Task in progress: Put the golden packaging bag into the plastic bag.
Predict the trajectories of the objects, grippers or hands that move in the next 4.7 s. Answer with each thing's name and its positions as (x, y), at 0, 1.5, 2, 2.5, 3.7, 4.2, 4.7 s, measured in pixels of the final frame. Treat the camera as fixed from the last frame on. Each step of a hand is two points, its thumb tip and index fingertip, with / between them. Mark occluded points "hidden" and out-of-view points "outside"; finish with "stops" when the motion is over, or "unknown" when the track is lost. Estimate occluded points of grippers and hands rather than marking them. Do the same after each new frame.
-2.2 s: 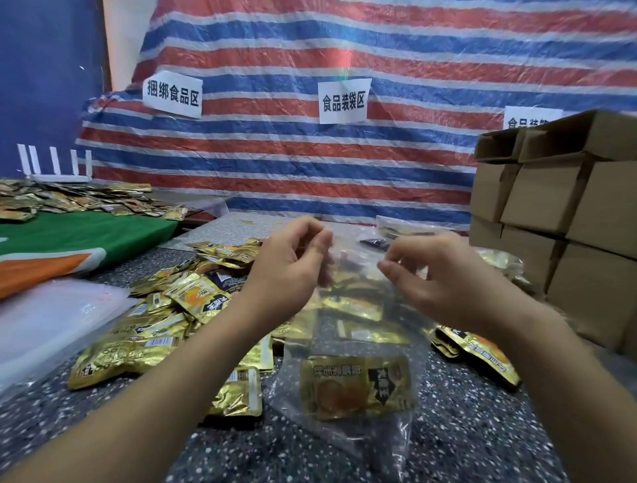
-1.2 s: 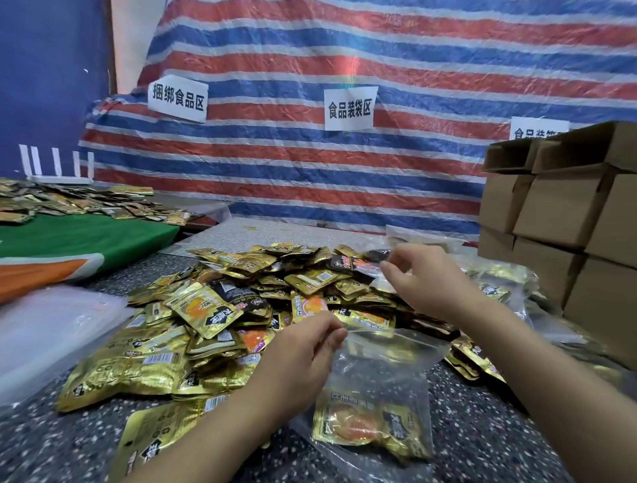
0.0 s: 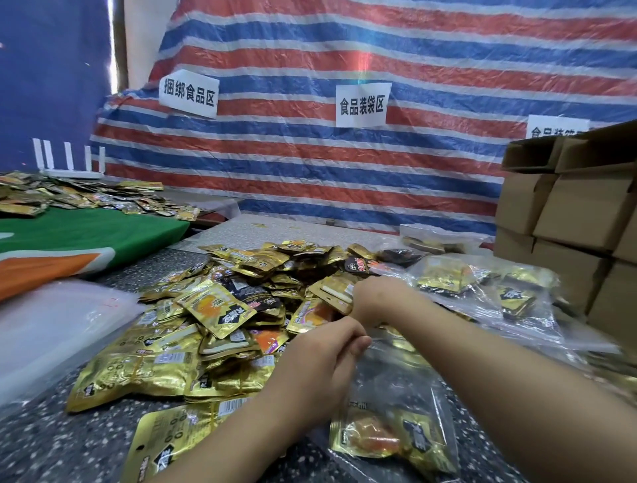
clear zip plastic bag: (393, 408) (400, 421) (397, 426) (391, 423) (384, 435) (379, 422) (378, 394)
golden snack packet bundle: (390, 438) (391, 444) (389, 442) (384, 445) (375, 456) (372, 458) (368, 449)
golden snack packet bundle with red lettering: (336, 291) (473, 278) (446, 305) (418, 337) (420, 371) (410, 370) (418, 371)
left hand: (368, 337)/(365, 347) (387, 347)/(366, 370) (374, 335)/(365, 355) (373, 332)/(363, 352) (362, 321)/(375, 331) (360, 306)/(376, 319) (373, 266)/(382, 296)
right hand: (355, 313)/(367, 306) (476, 288)/(452, 279) (439, 333)/(429, 300) (421, 365)/(410, 343) (417, 373)/(419, 384) (408, 365)/(413, 367) (435, 325)/(446, 360)

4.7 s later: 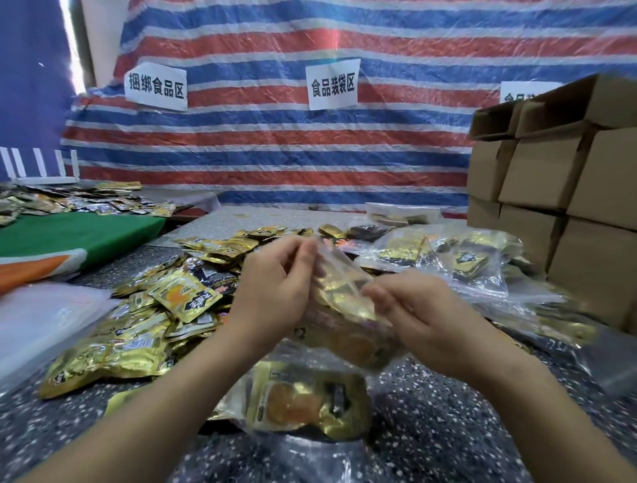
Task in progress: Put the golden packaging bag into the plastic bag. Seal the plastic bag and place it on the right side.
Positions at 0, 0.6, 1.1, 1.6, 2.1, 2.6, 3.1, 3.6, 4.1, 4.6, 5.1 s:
clear zip plastic bag: (318, 354) (350, 294) (357, 311) (338, 348) (335, 356) (336, 349) (333, 357) (334, 355) (333, 360) (328, 360) (333, 359)
golden snack packet bundle: (309, 400) (345, 368) (358, 388) (342, 424) (345, 424) (338, 410) (340, 413) (340, 414) (342, 418) stops
golden snack packet bundle with red lettering: (343, 327) (341, 310) (354, 331) (335, 367) stops
left hand: (311, 239)/(321, 265) (290, 169)/(316, 197) (306, 200)/(319, 222) (287, 253)/(303, 268) (298, 267)/(307, 275) (293, 268)/(301, 268) (288, 271)/(297, 280) (292, 270)/(299, 277) (293, 273)/(301, 279) (284, 268)/(293, 274) (296, 268)/(302, 274)
right hand: (366, 287)/(382, 319) (387, 254)/(368, 262) (385, 274)/(374, 280) (384, 282)/(371, 297) (314, 276)/(319, 265) (293, 270)/(300, 280) (292, 272)/(300, 282) (301, 275)/(306, 285) (297, 276)/(306, 285) (294, 273)/(306, 283) (322, 277)/(338, 289)

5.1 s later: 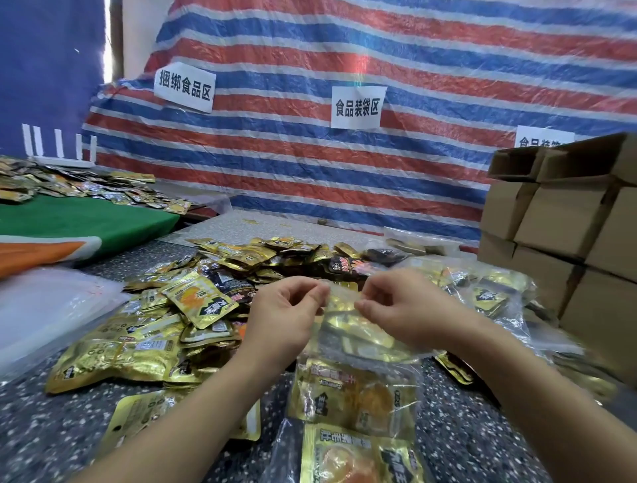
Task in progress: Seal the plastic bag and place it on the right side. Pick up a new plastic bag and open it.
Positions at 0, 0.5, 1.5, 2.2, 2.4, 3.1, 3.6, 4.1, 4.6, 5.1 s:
clear zip plastic bag: (356, 386) (354, 389) (356, 379) (361, 382) (360, 385) (453, 223) (422, 252) stops
golden snack packet bundle: (360, 456) (362, 458) (363, 465) (361, 459) (358, 458) (422, 232) (404, 255) stops
golden snack packet bundle with red lettering: (354, 398) (354, 399) (350, 396) (358, 391) (353, 390) (433, 217) (434, 256) (442, 259) stops
left hand: (325, 286)/(332, 295) (324, 287)/(333, 292) (317, 265)/(324, 270) (318, 278)/(329, 285) (311, 278)/(329, 286) (305, 290)/(314, 289) (316, 295)/(327, 298) (324, 302)/(332, 318) (309, 291)/(310, 310) (159, 262)/(133, 283)
right hand: (350, 300)/(366, 314) (337, 299)/(357, 313) (428, 315)/(442, 327) (435, 313)/(416, 304) (379, 384)/(371, 355) (450, 232)/(443, 235) (446, 253)/(438, 260) (444, 276)/(427, 294) (394, 318)/(385, 332) (372, 324)/(364, 348)

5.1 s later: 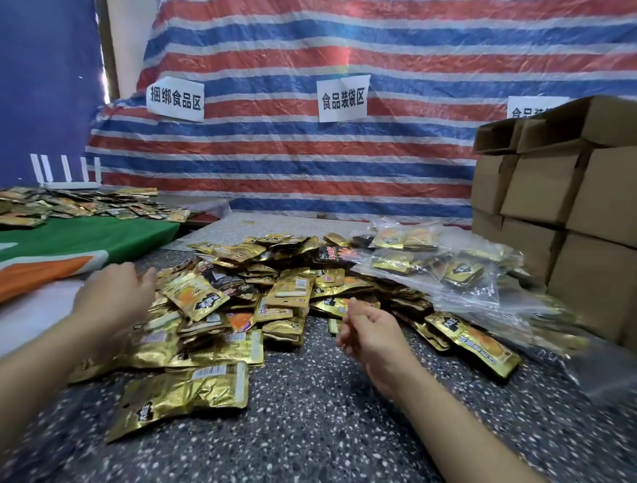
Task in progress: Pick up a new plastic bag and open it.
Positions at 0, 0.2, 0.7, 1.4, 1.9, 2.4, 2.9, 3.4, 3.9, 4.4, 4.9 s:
clear zip plastic bag: (35, 314) (35, 314) (29, 326) (20, 329) (254, 288) (288, 311) (286, 316) (404, 270) (376, 285) (369, 288) (341, 296)
left hand: (156, 266)/(135, 287) (127, 302)/(93, 310) (115, 309)/(89, 319) (88, 301)/(93, 316) (285, 255)/(293, 246) (333, 321)/(352, 314) (350, 341)/(358, 327) (332, 309)/(330, 316) (333, 320)/(323, 327) (334, 329)/(334, 335) (298, 288)/(304, 305)
right hand: (347, 302)/(340, 324) (338, 314)/(332, 324) (337, 316)/(331, 329) (335, 324)/(328, 333) (348, 299)/(331, 323) (368, 312)/(366, 329) (370, 320)/(360, 326) (344, 303)/(341, 313) (332, 309)/(324, 316) (329, 317)/(324, 325) (384, 289)/(385, 304)

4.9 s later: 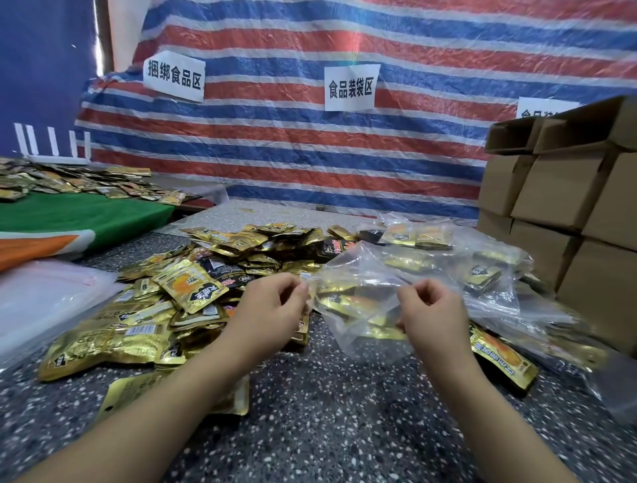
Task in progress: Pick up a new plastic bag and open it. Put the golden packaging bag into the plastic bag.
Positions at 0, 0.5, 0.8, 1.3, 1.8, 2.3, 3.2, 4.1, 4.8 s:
clear zip plastic bag: (366, 297) (382, 292) (382, 297) (345, 347) (327, 365) (310, 362) (329, 369) (319, 365) (321, 371)
golden snack packet bundle with barcode: (297, 271) (297, 271) (297, 271) (297, 271) (297, 271) (321, 266) (365, 258) (351, 308) (356, 322)
left hand: (307, 284)/(312, 302) (387, 380)/(378, 331) (342, 300)/(335, 319) (268, 235)/(265, 277) (287, 271)/(273, 298) (292, 279)/(285, 298) (303, 275)/(301, 296) (306, 265)/(324, 287) (307, 271)/(329, 289)
right hand: (400, 289)/(400, 306) (393, 296)/(399, 317) (408, 262)/(401, 294) (377, 307)/(375, 322) (336, 278)/(336, 292) (292, 275)/(307, 286) (367, 269)/(360, 259) (357, 307)/(346, 306) (353, 313)/(348, 318)

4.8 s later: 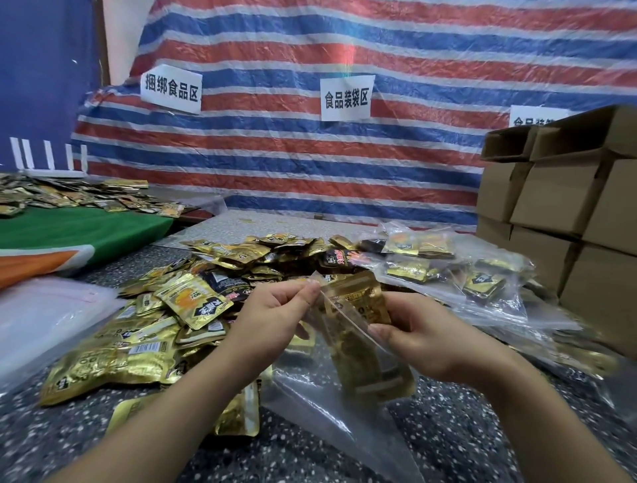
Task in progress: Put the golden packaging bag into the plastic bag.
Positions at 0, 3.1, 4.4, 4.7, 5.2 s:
clear zip plastic bag: (333, 388) (313, 340) (317, 369) (323, 380) (331, 369)
golden snack packet bundle with barcode: (366, 336) (301, 383) (318, 414) (312, 414) (321, 401)
golden snack packet bundle with orange picture: hidden (366, 273) (362, 331) (360, 355) (353, 345)
left hand: (315, 284)/(339, 302) (284, 252)/(298, 270) (312, 278)/(325, 296) (322, 290)/(334, 310) (330, 291)/(343, 312)
right hand: (363, 326)/(359, 333) (364, 264)/(357, 273) (368, 314)/(353, 307) (357, 331)/(349, 340) (352, 323)/(361, 332)

